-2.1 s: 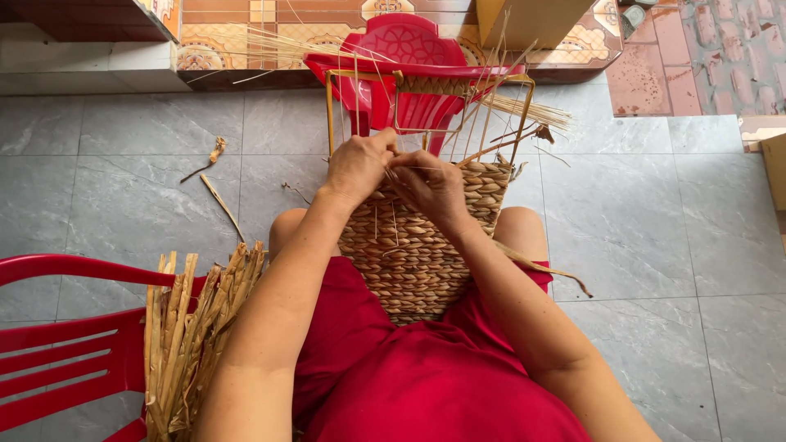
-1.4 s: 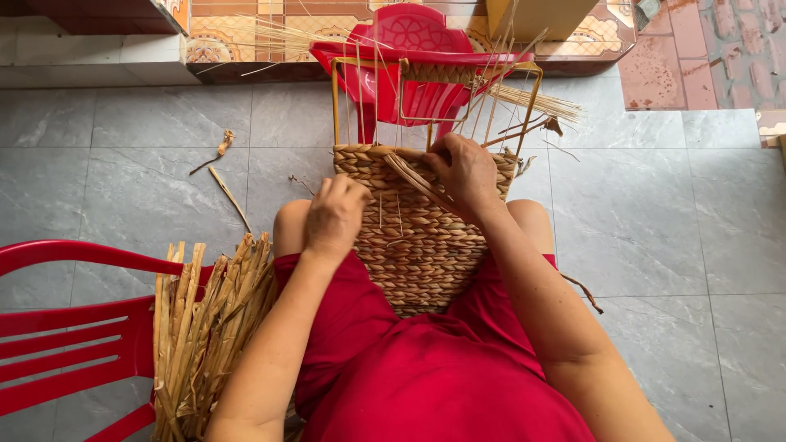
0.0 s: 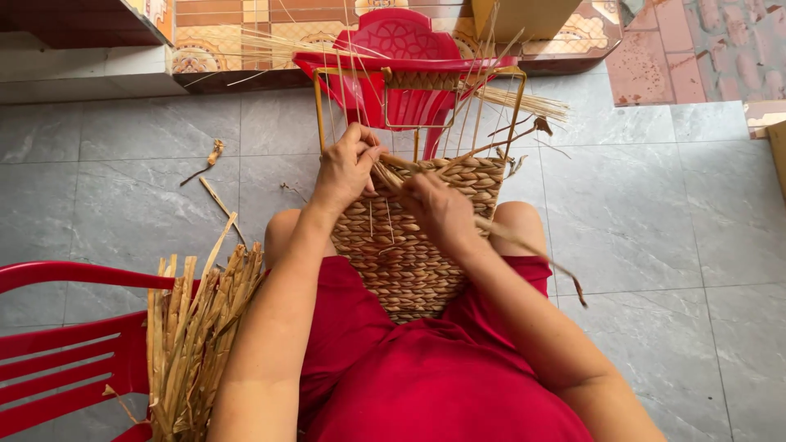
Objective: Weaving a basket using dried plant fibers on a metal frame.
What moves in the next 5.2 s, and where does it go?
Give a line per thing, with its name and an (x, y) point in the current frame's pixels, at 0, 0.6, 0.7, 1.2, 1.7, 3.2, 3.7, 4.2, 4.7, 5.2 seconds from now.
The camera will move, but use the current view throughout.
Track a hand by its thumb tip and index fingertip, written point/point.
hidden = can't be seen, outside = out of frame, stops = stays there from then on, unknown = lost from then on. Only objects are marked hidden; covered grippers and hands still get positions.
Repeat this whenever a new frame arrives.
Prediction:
long dried fiber strand with dark tip: (489, 228) (486, 106) (487, 88) (453, 158) (478, 171) (498, 182) (494, 193) (495, 201) (495, 209) (495, 209)
thin dried fiber strand: (479, 150) (485, 150) (417, 189) (415, 192) (422, 181) (459, 108) (399, 153) (386, 127) (404, 129) (457, 144)
left hand: (380, 144)/(376, 142) (383, 155)/(381, 150) (382, 155)/(383, 149) (398, 153)/(405, 151) (395, 148)/(388, 137) (412, 159)/(401, 160) (402, 144)/(400, 152) (406, 154)/(405, 148) (325, 144)/(310, 139) (325, 157)/(331, 157)
right hand: (406, 192)/(415, 185) (404, 153)/(402, 138) (395, 146)/(399, 134) (426, 161)/(430, 147) (419, 181)/(432, 163) (421, 150)/(427, 143) (426, 146)/(421, 130) (427, 148)/(429, 143) (440, 145)/(441, 139) (469, 155)/(465, 150)

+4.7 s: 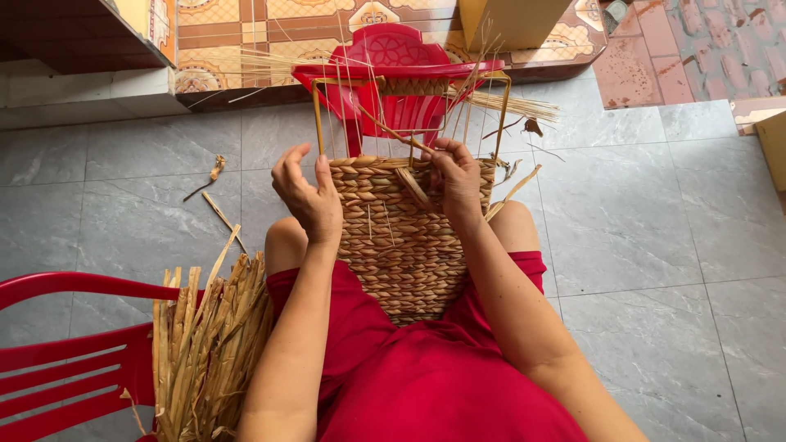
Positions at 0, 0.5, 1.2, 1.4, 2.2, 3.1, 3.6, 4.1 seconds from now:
long dried fiber strand with dark tip: (494, 210) (494, 210) (460, 209) (501, 175) (470, 104) (471, 178) (478, 174) (498, 170)
thin dried fiber strand: (399, 136) (451, 149) (481, 170) (464, 169) (438, 184) (450, 200) (435, 196) (436, 155)
left hand: (324, 152)/(310, 148) (324, 166)/(331, 166) (394, 177)/(419, 157) (411, 171)/(416, 164) (414, 168)/(414, 161) (430, 162)/(435, 149) (419, 154)/(423, 154) (429, 157)/(427, 152)
right hand: (435, 151)/(436, 144) (463, 159)/(460, 155) (432, 203)/(436, 197) (450, 169)/(443, 162) (434, 163)/(430, 171) (465, 174)/(473, 163) (426, 192)/(430, 192) (452, 165)/(449, 157)

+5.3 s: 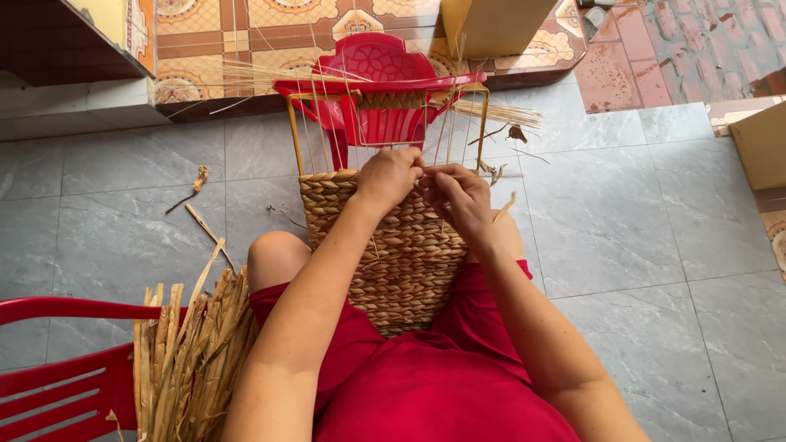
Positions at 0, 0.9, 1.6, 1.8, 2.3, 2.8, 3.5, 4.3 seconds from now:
long dried fiber strand with dark tip: (479, 211) (476, 206) (477, 210) (477, 211) (474, 209) (477, 211) (465, 203) (458, 217)
long thick dried fiber strand: hidden hidden (213, 338) (206, 338) (175, 310) (329, 264) (587, 237) (502, 191)
left hand: (420, 166)/(419, 166) (216, 263)/(208, 256) (214, 357)/(199, 356) (211, 351)/(202, 353) (184, 298)/(191, 295) (395, 196)/(393, 193) (420, 166)/(416, 161) (414, 181)/(411, 176)
right hand: (439, 175)/(431, 170) (432, 169)/(441, 165) (433, 172)/(441, 168) (434, 170)/(440, 168) (432, 170)/(441, 168) (433, 176)/(433, 164) (553, 147)/(549, 145) (421, 169)/(428, 162)

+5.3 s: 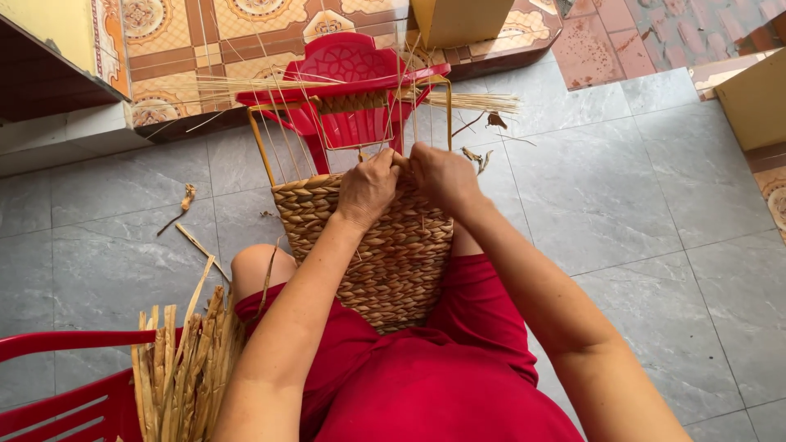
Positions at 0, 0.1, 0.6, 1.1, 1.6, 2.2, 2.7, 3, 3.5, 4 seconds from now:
long thick dried fiber strand: (448, 172) (448, 147) (464, 145) (455, 174) (460, 201) (510, 145) (477, 115) (490, 164) (466, 173) (458, 178)
left hand: (400, 164)/(396, 164) (400, 160)/(393, 160) (394, 164)/(395, 156) (411, 166)/(415, 163) (405, 164)/(396, 152) (414, 159)/(404, 157) (413, 165)/(413, 152) (416, 159)/(419, 156) (416, 151)/(417, 151) (422, 159)/(420, 156)
right hand: (413, 157)/(423, 160) (420, 146)/(429, 146) (419, 141)/(417, 135) (443, 173)/(447, 157) (432, 196)/(445, 185) (430, 174)/(419, 170) (443, 138)/(438, 136) (449, 167)/(442, 161) (450, 169)/(472, 166) (445, 187)/(451, 179)

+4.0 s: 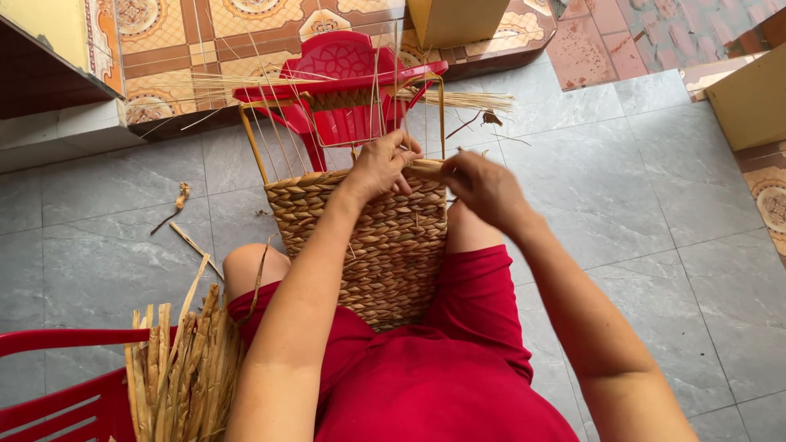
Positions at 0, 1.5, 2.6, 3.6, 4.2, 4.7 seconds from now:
woven basket on metal frame: (357, 225) (358, 225) (365, 226) (372, 219) (373, 220) (379, 224)
long thick dried fiber strand: (454, 174) (464, 169) (490, 121) (402, 86) (486, 169) (491, 167)
left hand: (418, 155)/(417, 152) (433, 151)/(437, 145) (444, 155)/(434, 156) (445, 150)/(439, 153) (404, 157)/(399, 139) (283, 195)/(279, 184)
right hand: (442, 182)/(448, 174) (456, 167)/(466, 166) (455, 140)/(454, 131) (470, 144)/(464, 137) (514, 161)/(503, 162) (523, 160)/(508, 159)

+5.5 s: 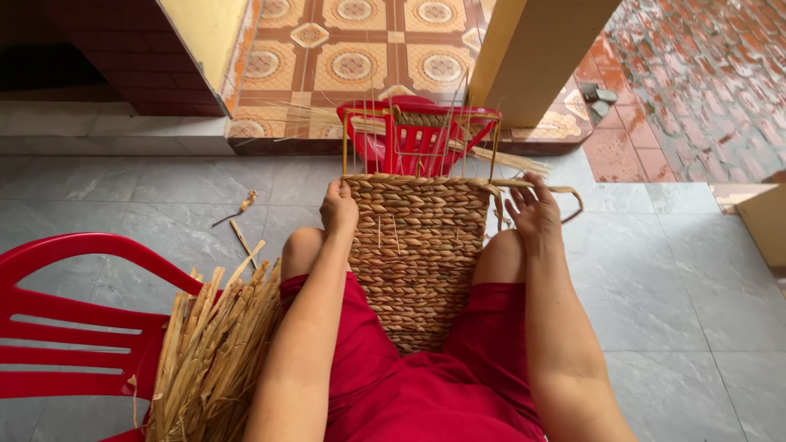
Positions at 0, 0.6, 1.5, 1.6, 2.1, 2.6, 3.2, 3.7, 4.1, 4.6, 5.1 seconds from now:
woven basket on metal frame: (415, 239) (404, 233) (406, 227) (412, 229) (411, 227) (410, 222) (411, 217) (405, 209) stops
long thick dried fiber strand: (534, 187) (520, 176) (523, 167) (516, 170) (514, 190) (527, 186) (515, 183) (493, 121) (497, 121) (392, 189) (382, 164)
left hand: (345, 183)/(343, 181) (455, 178)/(460, 174) (491, 165)/(492, 168) (489, 170)/(492, 170) (490, 164)/(483, 157) (486, 168)/(474, 165) (465, 191)/(473, 186) (488, 154)/(480, 152) (461, 150)/(458, 137) (363, 208)/(354, 209) (466, 181)/(468, 162)
right hand: (543, 177)/(533, 177) (528, 168)/(516, 170) (493, 179)/(493, 175) (490, 178)/(485, 173) (492, 172)/(489, 170) (488, 175)/(485, 169) (484, 161)/(485, 148) (489, 153)/(487, 148) (480, 157)/(474, 146) (480, 151)/(485, 150) (508, 144)/(502, 140)

